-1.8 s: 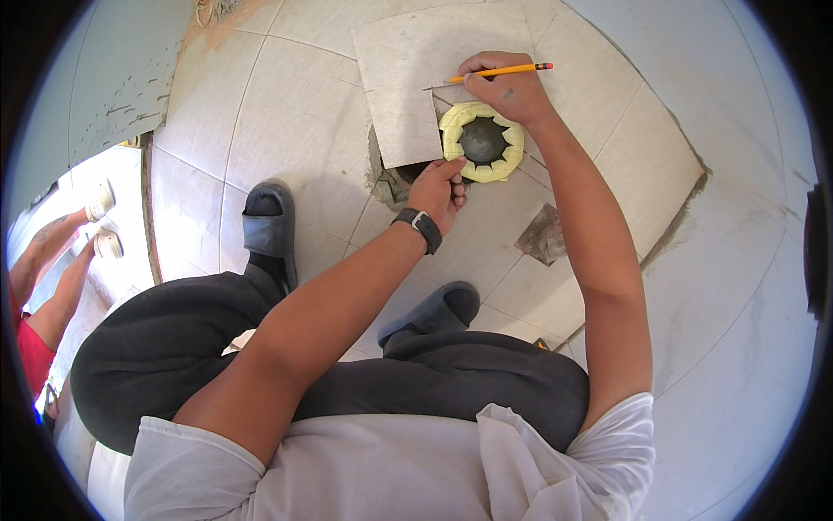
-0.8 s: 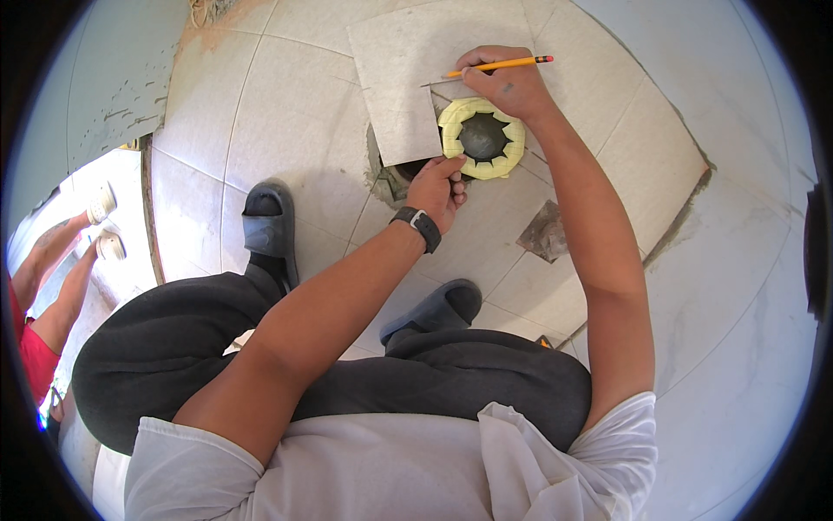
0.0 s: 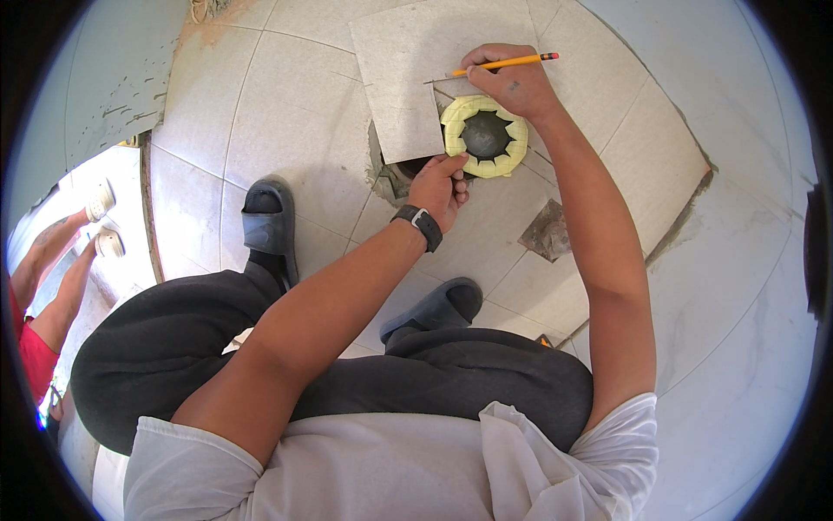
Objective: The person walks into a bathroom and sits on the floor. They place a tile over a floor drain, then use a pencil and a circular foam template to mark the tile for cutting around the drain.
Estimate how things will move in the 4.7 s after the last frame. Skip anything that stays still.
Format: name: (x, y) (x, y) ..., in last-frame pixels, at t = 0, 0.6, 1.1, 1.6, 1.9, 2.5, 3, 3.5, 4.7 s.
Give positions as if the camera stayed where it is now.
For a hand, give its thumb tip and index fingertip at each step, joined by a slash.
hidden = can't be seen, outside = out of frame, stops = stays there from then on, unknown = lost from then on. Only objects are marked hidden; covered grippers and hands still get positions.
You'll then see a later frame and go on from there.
yellow pencil with red eraser: (504, 64) (503, 64) (504, 64) (505, 64) (504, 65) (500, 66) (495, 63) (572, 64) (524, 102)
L-shaped beige tile: (423, 61) (423, 61) (423, 61) (423, 61) (423, 61) (423, 61) (420, 61) (436, 52) (440, 51)
left hand: (466, 155)/(455, 161) (465, 154)/(455, 160) (464, 155)/(456, 160) (464, 154)/(458, 160) (463, 154)/(455, 164) (451, 150)/(438, 159) (371, 34)/(364, 27) (382, 37)/(386, 11) (469, 119)/(442, 99)
right hand: (470, 72)/(467, 68) (468, 71)/(466, 67) (472, 73)/(468, 69) (469, 72)/(467, 68) (468, 72)/(467, 69) (469, 73)/(464, 70) (464, 72)/(462, 70) (534, 70)/(535, 81) (514, 124)/(530, 122)

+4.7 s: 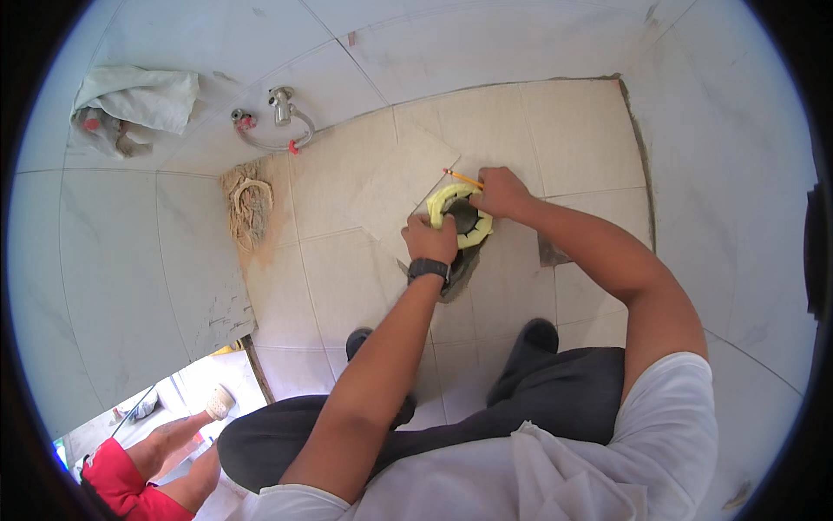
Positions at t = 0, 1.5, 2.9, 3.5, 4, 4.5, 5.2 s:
yellow pencil with red eraser: (470, 181) (436, 139) (517, 179) (499, 176) (486, 168) (497, 178) (515, 173)
yellow foam ring template: (459, 216) (533, 147) stops
L-shaped beige tile: (402, 193) (393, 201) (460, 251) (454, 247) (451, 244) (455, 245) (454, 251)
left hand: (448, 219)/(426, 219) (404, 246)/(408, 255) (468, 311)/(461, 308) (451, 307)/(452, 308) (441, 306)/(444, 308) (460, 308)/(457, 304) (480, 306)/(460, 303)
right hand: (475, 199)/(485, 189) (450, 152)/(457, 151) (518, 206)/(525, 197) (508, 203)/(516, 192) (506, 195)/(509, 187) (513, 199)/(516, 192) (517, 201)/(524, 194)

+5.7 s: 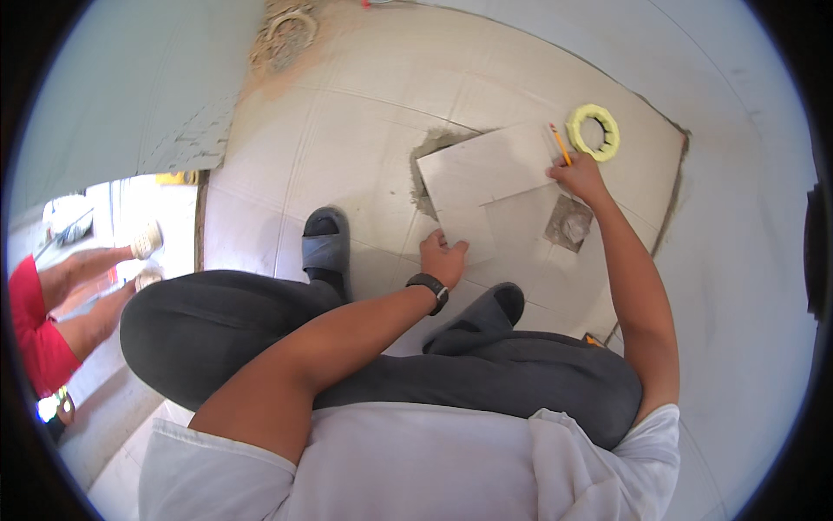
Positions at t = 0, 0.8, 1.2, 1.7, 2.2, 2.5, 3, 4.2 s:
yellow pencil with red eraser: (562, 148) (551, 148) (556, 152) (620, 140) (626, 140) (622, 143) (567, 132) (535, 149)
yellow foam ring template: (594, 133) (594, 133) (594, 133) (592, 136) (590, 136) (589, 136) (526, 147) (492, 165)
left hand: (464, 240)/(440, 232) (468, 237)/(463, 194) (465, 218)/(467, 186) (464, 220)/(467, 187) (463, 221)/(465, 187) (466, 220)/(466, 185) (465, 184)/(456, 167) (461, 171)/(456, 166)
right hand: (550, 173)/(558, 173) (542, 173)/(554, 170) (548, 166)/(561, 169) (606, 142)/(615, 157) (611, 142)/(624, 153) (602, 147)/(609, 161) (548, 150)/(551, 151) (518, 157)/(528, 166)

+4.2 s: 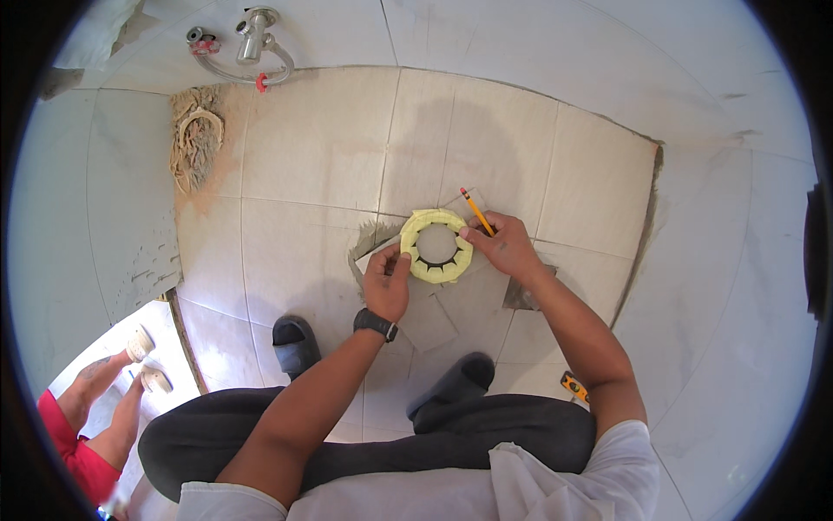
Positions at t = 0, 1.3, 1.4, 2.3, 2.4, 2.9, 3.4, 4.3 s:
yellow pencil with red eraser: (480, 216) (528, 192) (529, 192) (482, 253) (478, 253) (459, 250) (457, 242) (505, 278)
left hand: (405, 256)/(401, 247) (419, 256)/(426, 237) (419, 261)/(429, 240) (430, 260)/(438, 202) (422, 273)/(435, 208) stops
right hand: (462, 233)/(476, 235) (517, 195)/(511, 207) (517, 196)/(512, 207) (468, 260)/(467, 249) (464, 261)/(464, 251) (449, 259)/(448, 251) (450, 250)/(448, 243) (503, 281)/(499, 276)

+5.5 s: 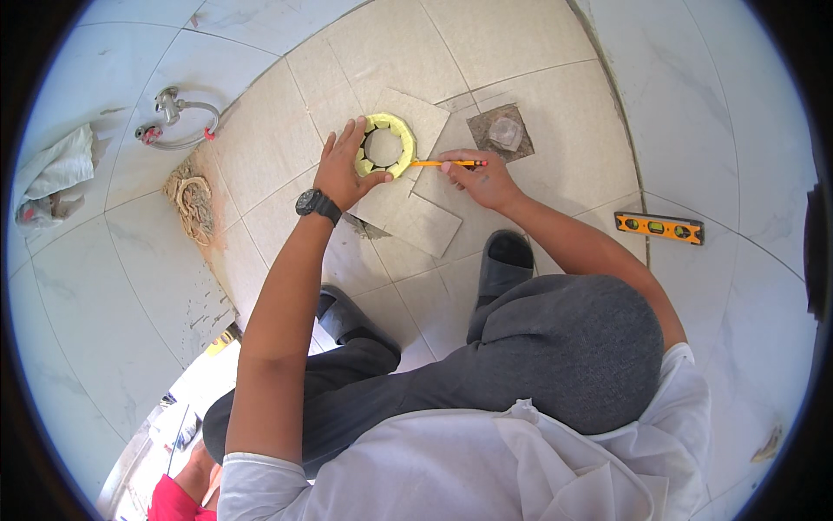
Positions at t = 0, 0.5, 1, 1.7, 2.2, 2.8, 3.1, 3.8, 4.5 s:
yellow pencil with red eraser: (449, 163) (436, 167) (432, 169) (441, 139) (440, 141) (444, 145) (443, 147) (443, 138) (442, 146)
right hand: (442, 167)/(439, 162) (432, 169)/(431, 168) (430, 170)/(428, 167) (432, 144)/(436, 144) stops

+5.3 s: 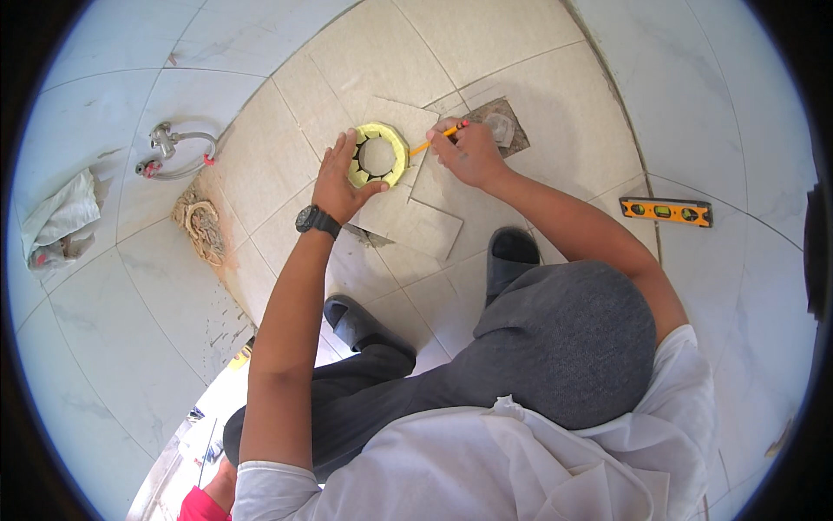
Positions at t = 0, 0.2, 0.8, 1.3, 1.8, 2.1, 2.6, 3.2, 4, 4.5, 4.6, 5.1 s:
yellow pencil with red eraser: (437, 138) (435, 144) (438, 141) (415, 130) (377, 156) (387, 159) (360, 149) (383, 145) (364, 126) (380, 142) (384, 146) (385, 155)
right hand: (430, 135)/(436, 147) (429, 139)/(433, 149) (430, 138)/(434, 146) (414, 130)/(418, 131) (370, 163)/(369, 156) (380, 164)/(388, 164) (364, 158)/(373, 148) (375, 152)/(379, 146) (362, 142)/(387, 134) (367, 152)/(392, 145) (370, 150)/(392, 147) (384, 163)/(379, 156)

